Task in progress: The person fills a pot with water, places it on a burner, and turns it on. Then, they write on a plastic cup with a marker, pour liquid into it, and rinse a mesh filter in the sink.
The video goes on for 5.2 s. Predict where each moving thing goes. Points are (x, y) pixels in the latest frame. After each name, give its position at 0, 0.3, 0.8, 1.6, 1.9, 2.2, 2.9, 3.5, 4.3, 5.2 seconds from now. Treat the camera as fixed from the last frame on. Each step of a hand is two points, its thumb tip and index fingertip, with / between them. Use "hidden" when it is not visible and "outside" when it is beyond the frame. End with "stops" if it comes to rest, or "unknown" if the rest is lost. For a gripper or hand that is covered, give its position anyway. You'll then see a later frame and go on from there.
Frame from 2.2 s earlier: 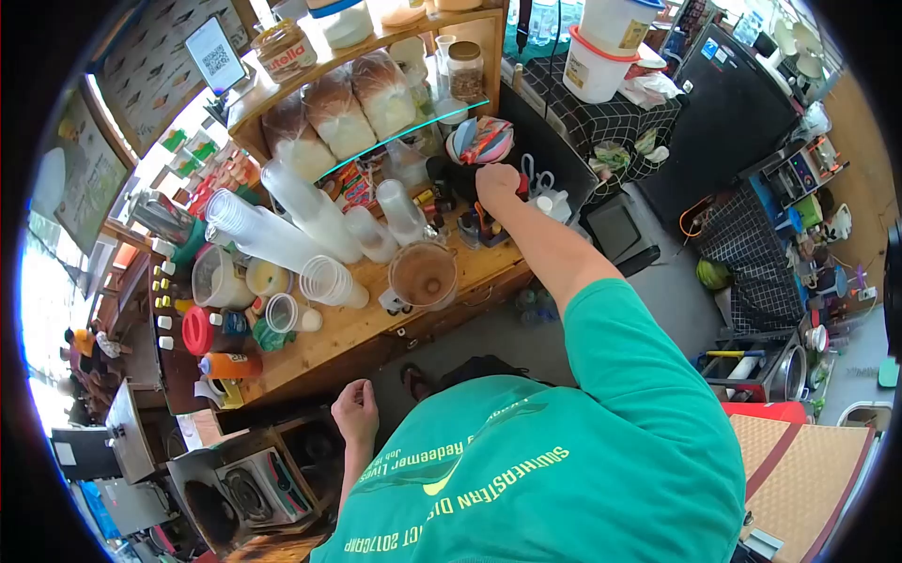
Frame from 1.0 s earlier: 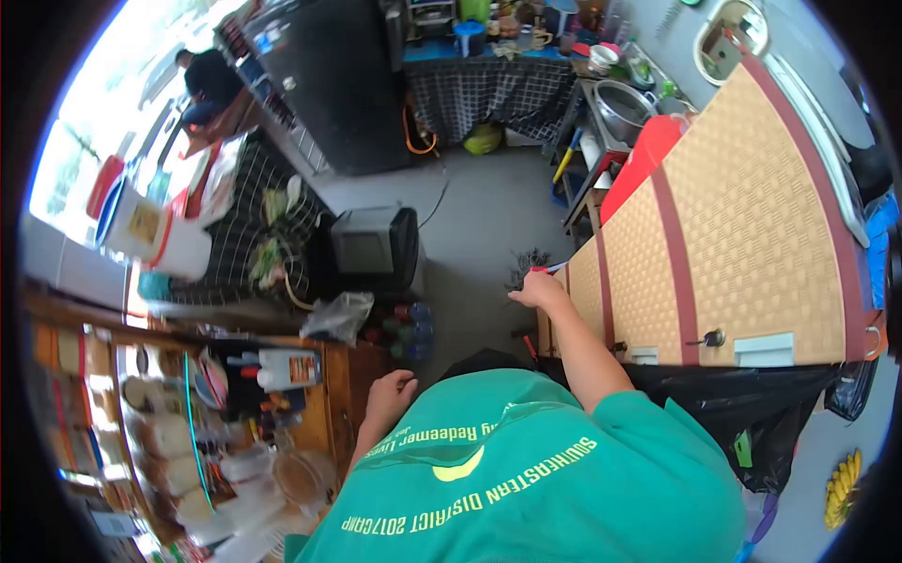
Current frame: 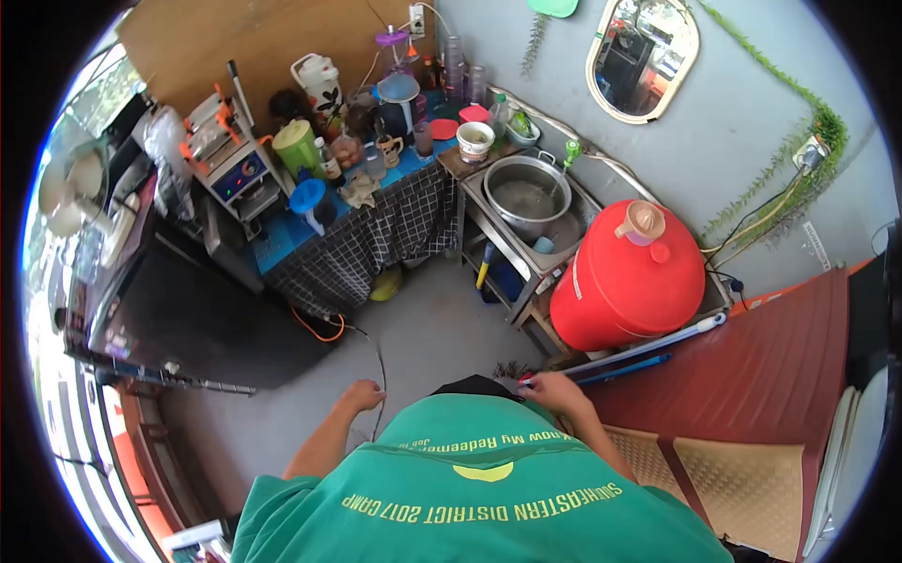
large aluminum pot: (527, 194) (527, 194) (527, 194) (528, 184) (527, 187) (528, 184) (528, 172) stops
left hand: (385, 396)/(379, 392) (395, 341)/(393, 344) (396, 274)/(394, 280) (489, 178)/(480, 178) (490, 181)/(483, 185) (489, 185)/(478, 189) (486, 187)/(478, 191) stops
right hand: (522, 392)/(533, 388) (537, 207)/(546, 210) (572, 145)/(573, 147) (565, 149)/(575, 147) stops

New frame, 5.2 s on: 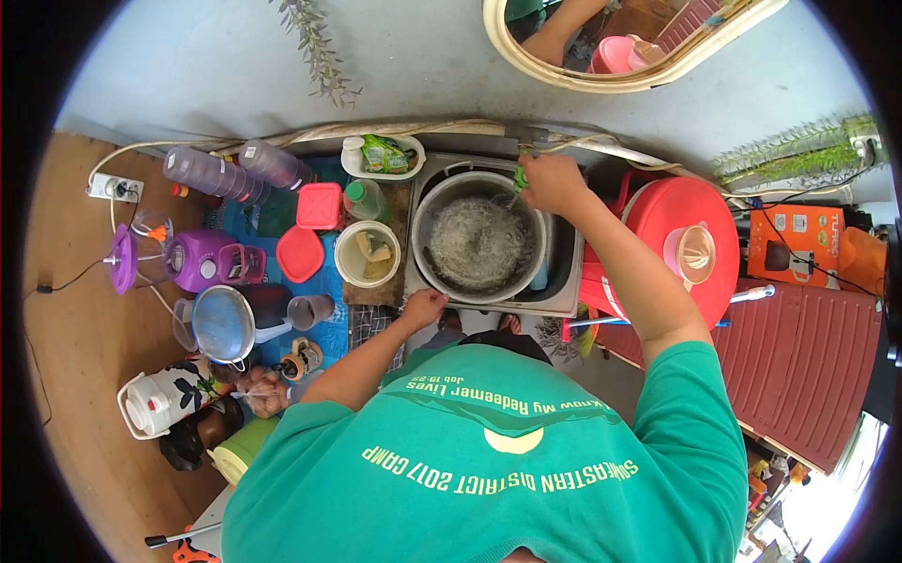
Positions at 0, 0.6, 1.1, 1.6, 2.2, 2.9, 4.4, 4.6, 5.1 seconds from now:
left hand: (447, 296)/(441, 304) (447, 299)/(440, 303) (448, 302)/(441, 305) (449, 302)/(443, 305) (448, 301)/(442, 305) (448, 303)/(442, 306) (426, 331)/(417, 334) (429, 325)/(421, 330) (450, 298)/(447, 303)

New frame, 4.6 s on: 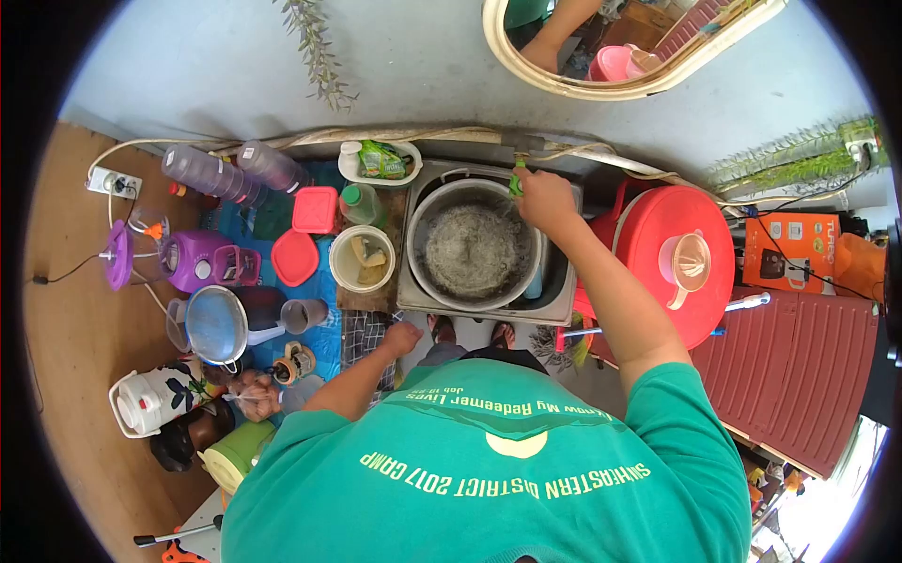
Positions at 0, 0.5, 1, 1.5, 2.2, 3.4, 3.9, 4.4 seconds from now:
large aluminum pot: (474, 245) (474, 245) (473, 244) (475, 237) (476, 235) (492, 257) (500, 291) (519, 350)
left hand: (423, 332)/(415, 336) (444, 305)/(441, 310) (434, 281)/(430, 293) (419, 253)/(422, 276) (409, 261)/(417, 265) (407, 288)/(415, 285) (404, 317)/(419, 315) (412, 348)/(426, 340)
right hand: (525, 195)/(520, 175) (522, 198)/(519, 176) (508, 181)/(534, 178) (531, 209)/(537, 221) (531, 202)/(529, 220) (533, 206)/(531, 227) (537, 227)/(531, 242) (568, 284)/(562, 302)

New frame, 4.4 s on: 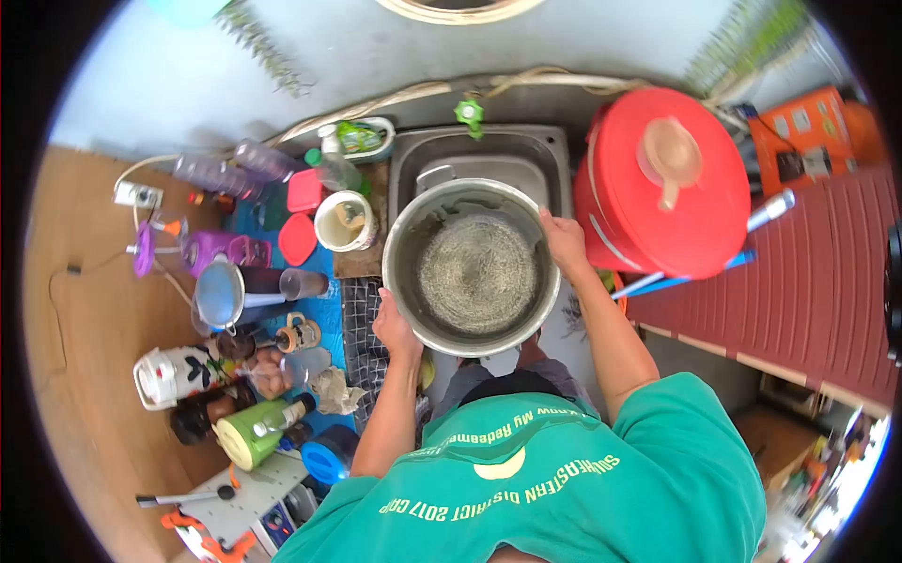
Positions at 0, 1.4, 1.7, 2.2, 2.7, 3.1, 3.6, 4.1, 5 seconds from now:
large aluminum pot: (472, 267) (749, 474) (789, 466) (828, 444) (850, 413) (860, 400) (863, 391) stops
left hand: (383, 291)/(402, 286) (760, 420)/(749, 422) (805, 417)/(795, 416) (840, 403)/(833, 403) (857, 380)/(851, 381) (864, 376)/(860, 378) (864, 383)/(860, 381) (864, 388)/(861, 383) (858, 393)/(855, 391)
right hand: (542, 208)/(546, 234) (741, 503)/(727, 500) (775, 503)/(764, 500) (819, 474)/(811, 477) (846, 436)/(840, 438) (861, 413)/(855, 419) (866, 392)/(861, 401) (867, 384)/(861, 392) (864, 388)/(861, 392)

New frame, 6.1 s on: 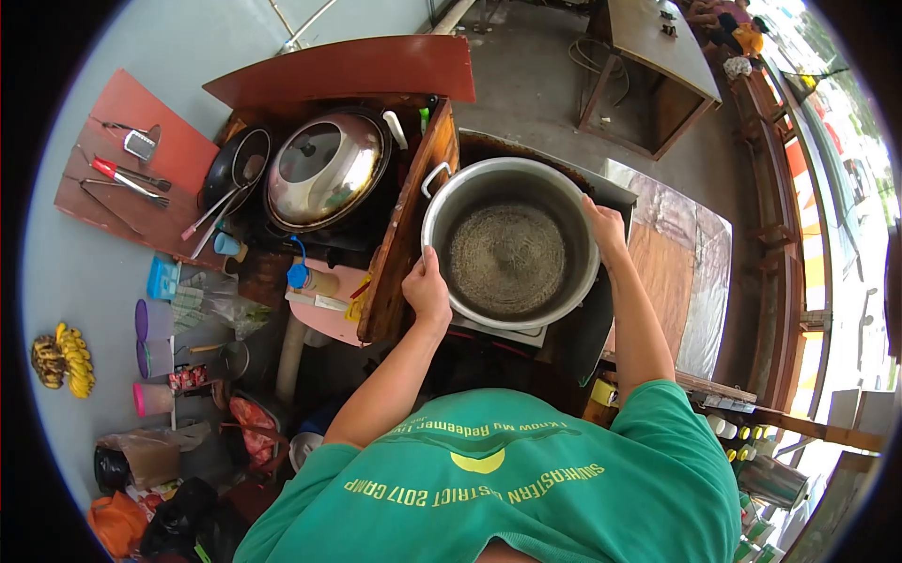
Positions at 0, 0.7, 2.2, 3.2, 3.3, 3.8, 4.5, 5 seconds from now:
metal pot lid with black knob: (304, 450) (304, 450) (304, 450) (331, 460) (331, 458) (348, 423) (518, 262) (523, 324)
left hand: (427, 247)/(439, 253) (470, 346)/(456, 350) (388, 460)/(383, 453) (323, 463)/(318, 460) (317, 462)/(311, 455) (315, 425)/(318, 401) (533, 239)/(549, 222) outside
right hand: (585, 198)/(584, 210) (635, 236)/(634, 244) (460, 539)/(468, 545) (423, 515)/(434, 517) (432, 530)/(443, 531) (471, 561)/(478, 561) (451, 558)/(452, 561) outside

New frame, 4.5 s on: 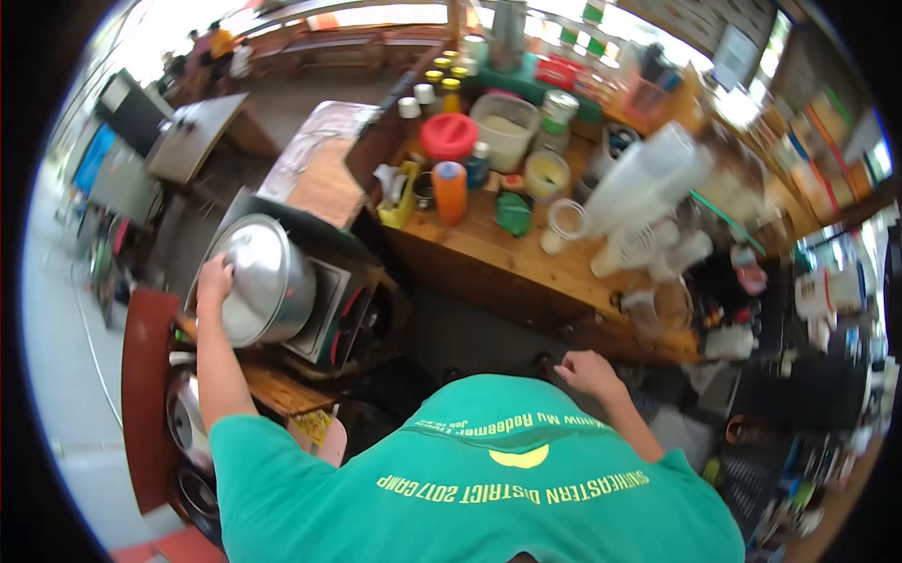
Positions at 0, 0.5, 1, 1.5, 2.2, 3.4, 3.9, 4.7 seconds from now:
clear pitcher with brown residue: (665, 305) (665, 305) (670, 336) (673, 361) (532, 510) hidden hidden hidden
left hand: (230, 267)/(225, 255) (281, 473)/(288, 450) unknown
right hand: (559, 370)/(568, 370) (627, 371)/(633, 372) unknown

